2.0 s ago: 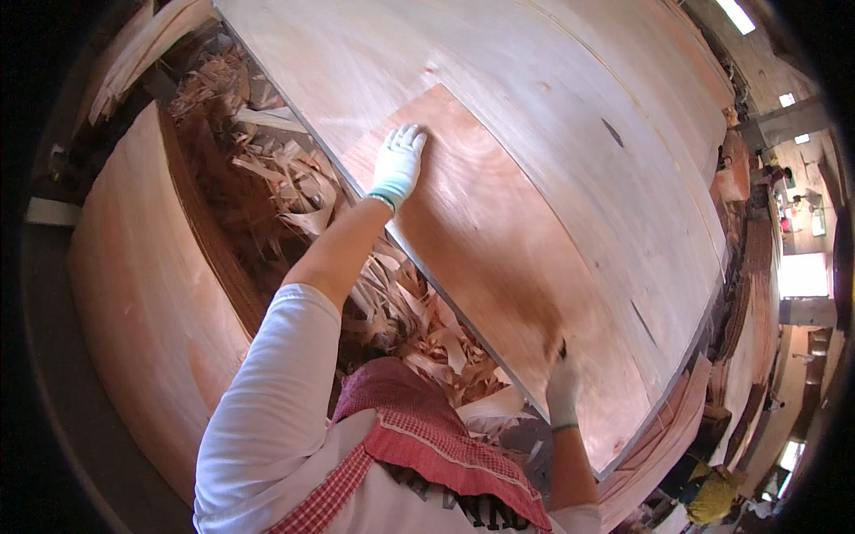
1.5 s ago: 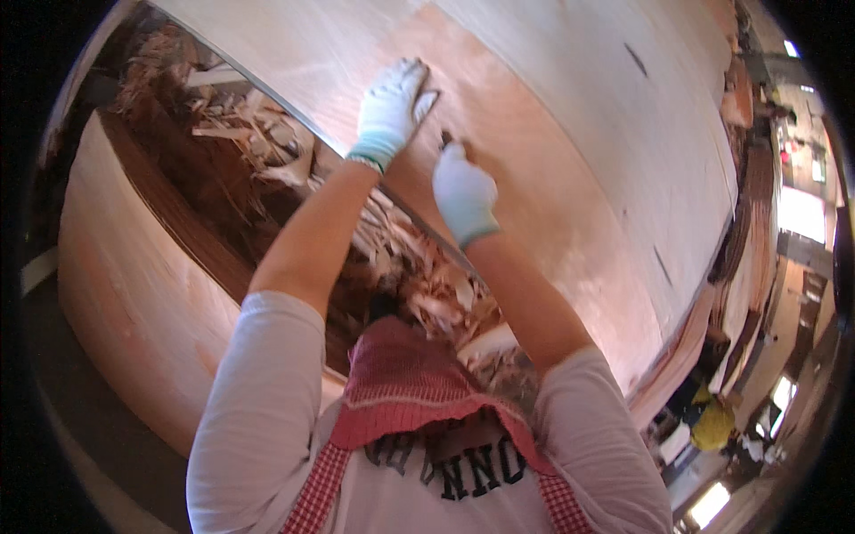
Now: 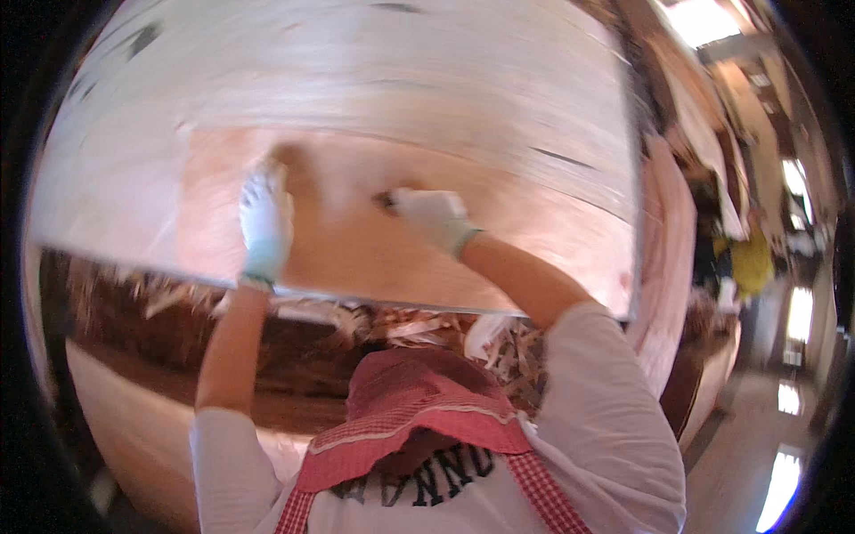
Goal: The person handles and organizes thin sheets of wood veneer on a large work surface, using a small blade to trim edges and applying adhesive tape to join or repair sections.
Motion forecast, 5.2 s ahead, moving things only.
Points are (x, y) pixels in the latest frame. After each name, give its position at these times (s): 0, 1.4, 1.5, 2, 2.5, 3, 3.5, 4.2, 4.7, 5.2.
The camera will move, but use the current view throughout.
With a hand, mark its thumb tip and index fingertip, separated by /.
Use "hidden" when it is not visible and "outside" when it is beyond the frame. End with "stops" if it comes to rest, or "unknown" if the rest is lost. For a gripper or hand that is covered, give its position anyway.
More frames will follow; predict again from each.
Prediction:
black utility knife: (389, 200) (609, 213) (612, 217) (620, 252) (656, 149) (632, 48) (498, 281) (486, 276) (486, 273) (509, 269)
thin reddish veneer piece: (401, 220) (401, 220) (413, 239) (433, 240) (408, 186) (372, 111) (385, 165) (376, 153) (310, 149) (346, 48)
left hand: (285, 199)/(269, 166) (449, 225)/(433, 198) (449, 225)/(432, 199) (427, 231)/(415, 219) (432, 235)/(424, 227) (427, 237)/(418, 228) (434, 237)/(432, 230) (231, 183)/(224, 159) (201, 141)/(200, 134) outside
right hand: (404, 206)/(409, 205) (604, 221)/(605, 210) (607, 223)/(609, 213) (619, 256)/(624, 246) (648, 151)/(641, 140) (619, 39)/(628, 8) (499, 283)/(492, 272) (489, 283)/(483, 267) (479, 273)/(481, 271) (495, 267)/(499, 273)

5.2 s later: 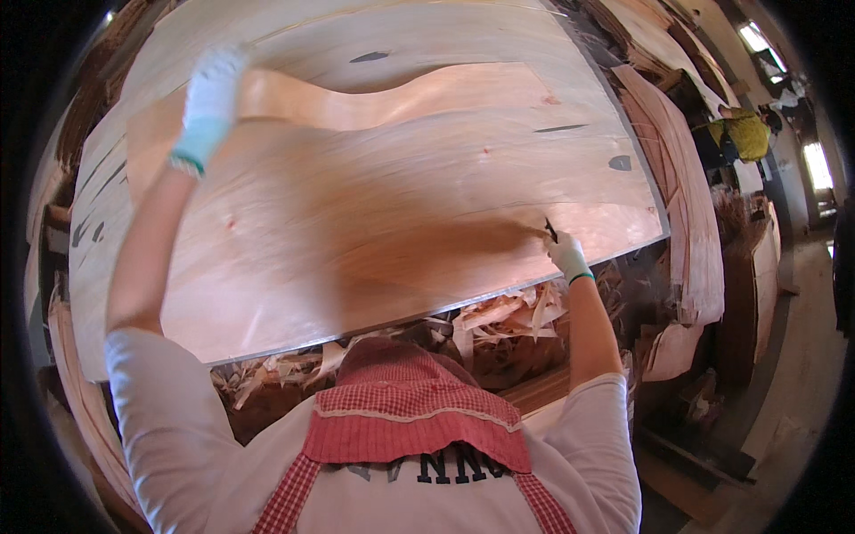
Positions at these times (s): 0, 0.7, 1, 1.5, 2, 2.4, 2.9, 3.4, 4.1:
black utility knife: (552, 232) (581, 329) (592, 382) (482, 337) (360, 286) (408, 281) (446, 279) (448, 281) (541, 342)
thin reddish veneer piece: (341, 109) (298, 98) stops
short white tape strip: hidden hidden hidden (449, 338) (325, 281) (325, 275) (325, 268) stops
short white tape strip: hidden hidden hidden hidden hidden (378, 288) (433, 265) (438, 268) (443, 293)
left hand: (220, 88)/(227, 62) (413, 336)/(416, 321) (437, 345)/(439, 331) (434, 313)/(437, 311) (319, 258)/(312, 257) (352, 280)/(344, 262) (422, 303)/(429, 283) (408, 295)/(418, 278) (411, 292)/(421, 278)
right hand: (541, 235)/(545, 239) (532, 424)/(524, 421) (572, 390)/(565, 391) (463, 344)/(460, 341) (347, 293)/(352, 294) (390, 286)/(400, 292) (437, 287)/(448, 288) (432, 287)/(443, 291) (529, 330)/(526, 336)

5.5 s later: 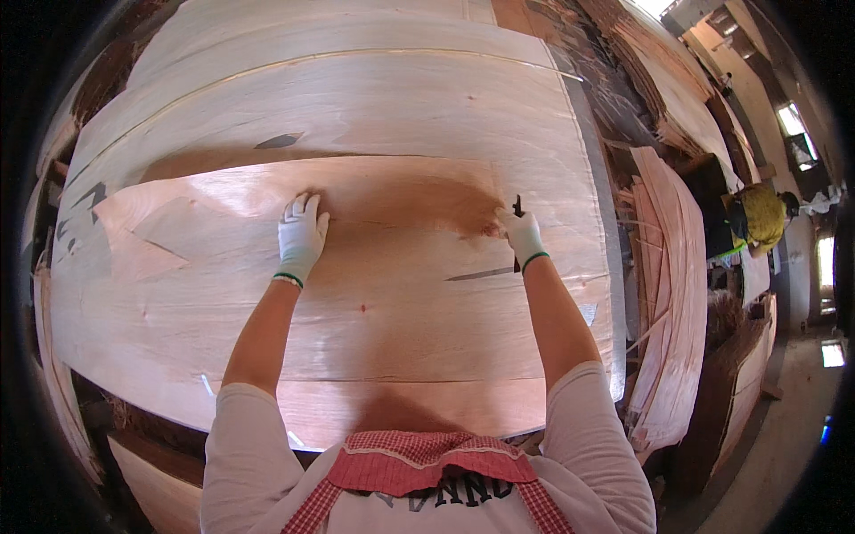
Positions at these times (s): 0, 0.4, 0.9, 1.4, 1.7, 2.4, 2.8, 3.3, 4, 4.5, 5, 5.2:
black utility knife: (518, 214) (532, 204) (519, 163) (774, 220) (719, 279) (609, 303) (611, 303) (611, 302) (650, 320) (561, 296) (471, 284) (377, 257)
thin reddish veneer piece: (314, 183) (318, 183) (308, 180) (353, 107) (452, 118) (430, 274) (438, 272) (466, 279) (417, 287) stops
left hand: (325, 214)/(315, 194) (329, 215)/(318, 194) (317, 217)/(307, 204) (185, 205)/(232, 187) (205, 158)/(215, 153) (301, 269)/(300, 265) (294, 273)/(292, 268) (330, 282)/(310, 279) (526, 311)/(526, 285) (493, 298)/(483, 271) (376, 274)/(364, 259) (379, 274)/(367, 256)
right hand: (501, 207)/(509, 219) (507, 199)/(513, 211) (500, 171)/(498, 167) (766, 221)/(764, 188) (716, 261)/(708, 248) (601, 303)/(601, 302) (603, 303)/(607, 305) (600, 302)/(606, 304) (640, 315)/(641, 314) (560, 304)/(558, 301) (477, 293)/(483, 289) (393, 279)/(398, 278)

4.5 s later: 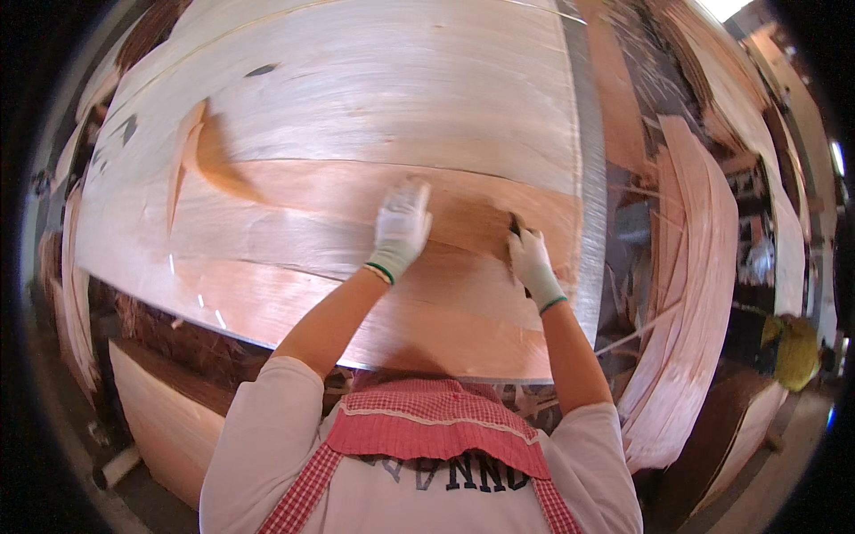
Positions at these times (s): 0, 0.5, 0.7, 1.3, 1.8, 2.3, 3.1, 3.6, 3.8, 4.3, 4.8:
black utility knife: (516, 230) (403, 197) (314, 163) (518, 268) (615, 255) (313, 175) (446, 178) (644, 233) (600, 203) (463, 217) (450, 201)
thin reddish veneer piece: (361, 195) (361, 195) (361, 195) (361, 195) (361, 195) (361, 195) (361, 195) (361, 195) (361, 195) (280, 185) (53, 265)
left hand: (425, 214)/(416, 183) (311, 179)/(301, 164) (314, 178)/(305, 161) (318, 180)/(305, 159) (320, 175)/(305, 158) (320, 186)/(291, 150) (373, 185)/(367, 162) (376, 180)/(373, 158) (371, 181)/(363, 160) (274, 206)/(269, 165) (43, 271)/(46, 259)
right hand: (511, 237)/(515, 236) (407, 206)/(417, 204) (324, 183)/(332, 184) (532, 275)/(535, 272) (611, 250)/(615, 242) (320, 176)/(327, 171) (462, 184)/(467, 181) (638, 231)/(642, 231) (595, 204)/(600, 203) (459, 227)/(468, 217) (448, 208)/(452, 199)

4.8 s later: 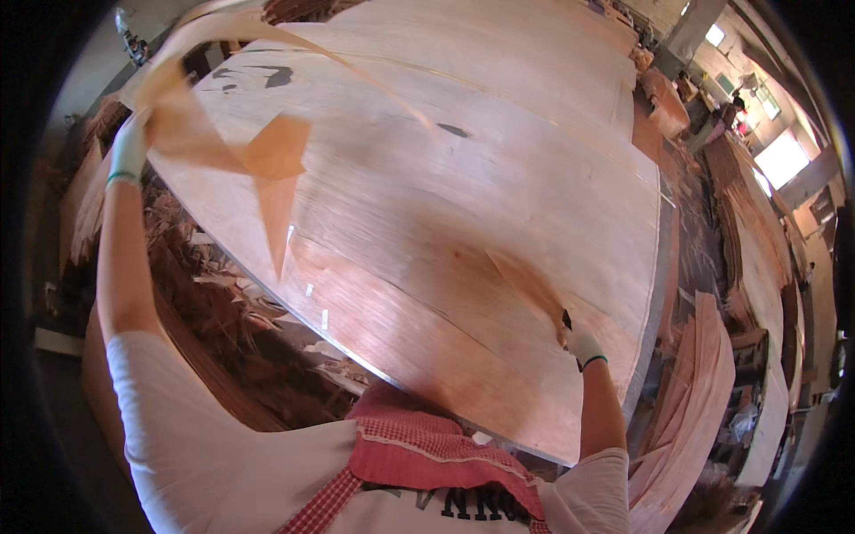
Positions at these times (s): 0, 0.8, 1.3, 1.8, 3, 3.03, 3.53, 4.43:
black utility knife: (566, 322) (599, 316) (554, 261) (490, 206) (440, 122) (438, 126) (535, 171) (565, 197)
thin reddish veneer piece: (180, 107) (183, 104) (424, 16) (457, 138) stops
left hand: (171, 97)/(181, 91) (167, 25)/(169, 12) (480, 36)/(490, 25) (485, 163)/(499, 158) (436, 122)/(442, 113) (436, 121)/(438, 111) (445, 125)/(440, 109) (445, 125)/(444, 110)
right hand: (565, 326)/(567, 321) (592, 318)/(596, 323) (546, 263)/(548, 269) (484, 208)/(490, 211) (446, 132)/(450, 137) (446, 137)/(450, 141) (533, 170)/(535, 170) (556, 198)/(562, 203)

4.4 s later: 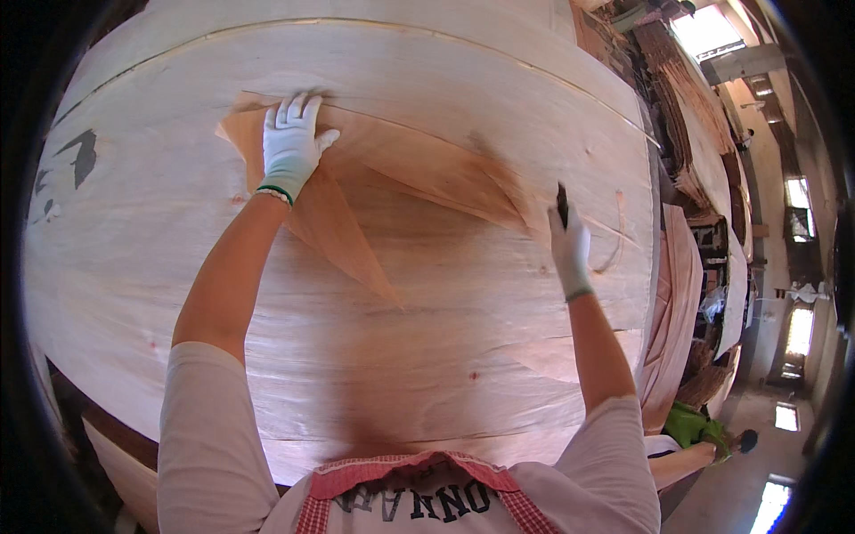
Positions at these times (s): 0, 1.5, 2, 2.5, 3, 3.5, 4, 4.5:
black utility knife: (562, 206) (414, 533) outside hidden hidden (136, 506) hidden hidden
thin reddish veneer piece: (374, 154) (291, 187) (151, 481) (193, 456) hidden hidden hidden hidden
left hand: (336, 128)/(323, 99) (197, 165)/(206, 132) (180, 493)/(175, 489) (183, 464)/(182, 455) (86, 367)/(86, 354) (122, 394)/(122, 374) (254, 520)/(257, 519) (257, 513)/(270, 520)
right hand: (552, 213)/(556, 211) (428, 527)/(444, 525) outside unknown

